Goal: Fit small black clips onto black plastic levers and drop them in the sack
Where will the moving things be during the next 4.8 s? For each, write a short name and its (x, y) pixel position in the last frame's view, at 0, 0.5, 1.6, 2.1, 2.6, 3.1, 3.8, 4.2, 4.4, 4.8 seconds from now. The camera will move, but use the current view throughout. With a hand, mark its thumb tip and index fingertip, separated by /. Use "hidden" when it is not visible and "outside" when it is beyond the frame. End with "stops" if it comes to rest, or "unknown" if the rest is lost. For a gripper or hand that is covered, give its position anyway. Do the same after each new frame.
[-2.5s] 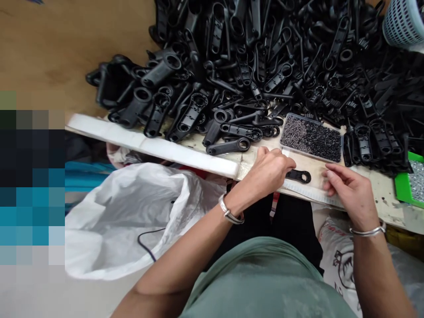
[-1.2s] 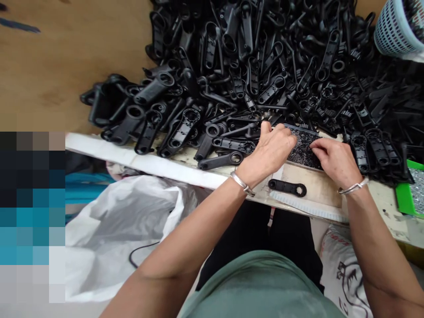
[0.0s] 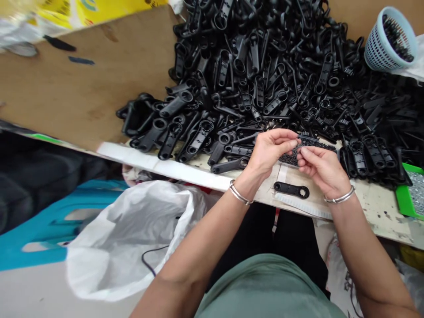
small black clip: (300, 148) (300, 147) (301, 150) (301, 151) (303, 157) (315, 175) (311, 192) stops
left hand: (300, 143)/(297, 137) (300, 147)/(298, 141) (296, 150)/(303, 144) (297, 150)/(299, 146) (297, 158)/(305, 150) (308, 178)/(302, 168) (312, 193)/(304, 182) stops
right hand: (298, 148)/(299, 151) (298, 150)/(300, 150) (300, 152)/(301, 157) (300, 156)/(301, 155) (304, 161)/(304, 159) (319, 180)/(316, 173) (311, 196)/(315, 189) (307, 195)/(314, 190) stops

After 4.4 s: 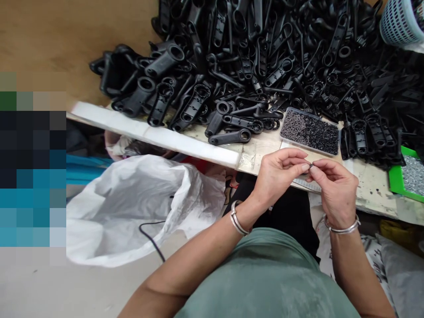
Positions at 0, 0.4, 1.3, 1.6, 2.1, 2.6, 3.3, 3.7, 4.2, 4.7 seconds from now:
small black clip: (311, 165) (313, 166) (311, 167) (308, 170) (316, 173) (305, 169) hidden hidden hidden hidden
left hand: (315, 167)/(306, 158) (314, 167)/(308, 156) (311, 172)/(307, 164) (304, 173)/(306, 165) (287, 170)/(293, 167) (287, 172)/(294, 168) (289, 172)/(294, 169) (288, 170)/(294, 171) (289, 170)/(295, 167) (276, 154)/(285, 148)
right hand: (310, 167)/(313, 165) (311, 169)/(315, 166) (313, 171)/(310, 170) (310, 173)/(307, 172) (318, 175)/(316, 175) (307, 171)/(305, 172) (306, 170)/(303, 176) (308, 172)/(306, 176) (309, 167)/(308, 173) (312, 170)/(312, 172)

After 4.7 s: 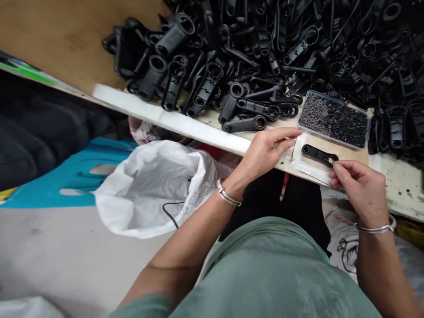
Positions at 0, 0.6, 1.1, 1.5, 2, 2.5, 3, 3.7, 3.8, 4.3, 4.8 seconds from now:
small black clip: hidden hidden hidden hidden hidden hidden hidden (360, 154) (358, 153) (350, 159) (344, 163)
left hand: (294, 144)/(303, 139) (298, 167)/(302, 171) (327, 180)/(341, 172) (312, 154)/(314, 151) (332, 131)/(330, 133) (305, 148)/(306, 153) (324, 123)/(324, 133) (351, 135)/(346, 134) (358, 144)/(346, 140) (361, 165)/(348, 156) (357, 171)/(342, 160)
right hand: (333, 164)/(331, 166) (335, 178)/(331, 175) (335, 177)/(333, 178) (355, 176)/(353, 176) (354, 177)/(352, 177) (359, 174)/(356, 171) (358, 170)/(356, 167) (361, 156)/(359, 153) (358, 155)/(357, 152) (351, 162)/(354, 158) (342, 168)/(346, 164)

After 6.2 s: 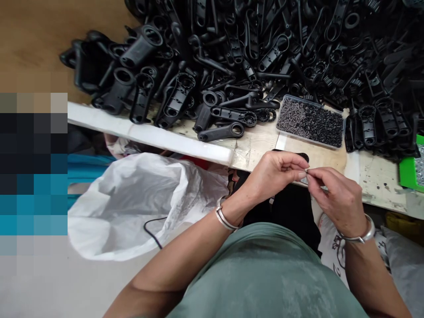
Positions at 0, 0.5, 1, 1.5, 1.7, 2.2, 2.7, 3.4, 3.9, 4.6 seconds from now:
black plastic lever: (297, 157) (293, 158) (296, 165) (295, 165) (295, 164) (296, 165) (293, 164) (301, 166) (308, 171) outside
left hand: (309, 175)/(311, 171) (285, 161)/(289, 160) (286, 169)/(291, 175) (287, 169)/(290, 177) (286, 169)/(291, 176) (287, 168)/(290, 177) (287, 168)/(290, 174) (291, 179)/(299, 180) (296, 184)/(302, 185) (248, 156)/(257, 146)
right hand: (311, 178)/(303, 176) (317, 173)/(313, 176) (309, 168)/(305, 169) (305, 168)/(303, 173) (307, 167)/(305, 173) (309, 166)/(308, 174) (309, 167)/(305, 171) (306, 166)/(312, 157) (313, 171)/(312, 162) outside

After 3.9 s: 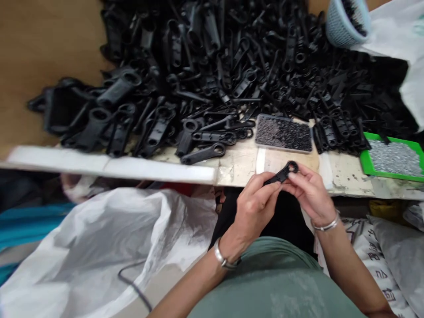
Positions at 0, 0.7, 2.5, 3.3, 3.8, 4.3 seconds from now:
black plastic lever: (282, 174) (372, 151) hidden hidden hidden hidden
black plastic lever: (203, 154) (203, 154) (240, 158) (280, 169) stops
left hand: (275, 188)/(279, 187) (227, 171)/(234, 161) (237, 163)/(241, 161) (277, 175)/(277, 169) (279, 176)/(280, 172) (276, 175)/(278, 172)
right hand: (286, 173)/(285, 166) (378, 150)/(377, 132) (353, 152)/(350, 145) (292, 165)/(289, 159) (290, 170)/(288, 161) (289, 172)/(285, 162)

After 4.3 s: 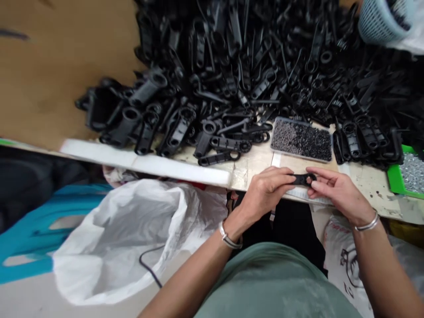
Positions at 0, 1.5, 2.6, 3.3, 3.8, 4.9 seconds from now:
black plastic lever: (299, 179) (293, 172) (293, 172) hidden hidden hidden
small black clip: hidden (316, 140) (309, 165) (310, 166) (309, 170) (304, 171)
left hand: (294, 182)/(296, 180) (298, 137)/(298, 135) (303, 167)/(291, 158) (306, 170)/(293, 161) (304, 171)/(292, 163) (306, 175)/(296, 171)
right hand: (309, 181)/(303, 168) (315, 141)/(316, 138) (309, 169)/(311, 164) (311, 169)/(314, 165) (308, 172)/(312, 168) (306, 173)/(305, 172)

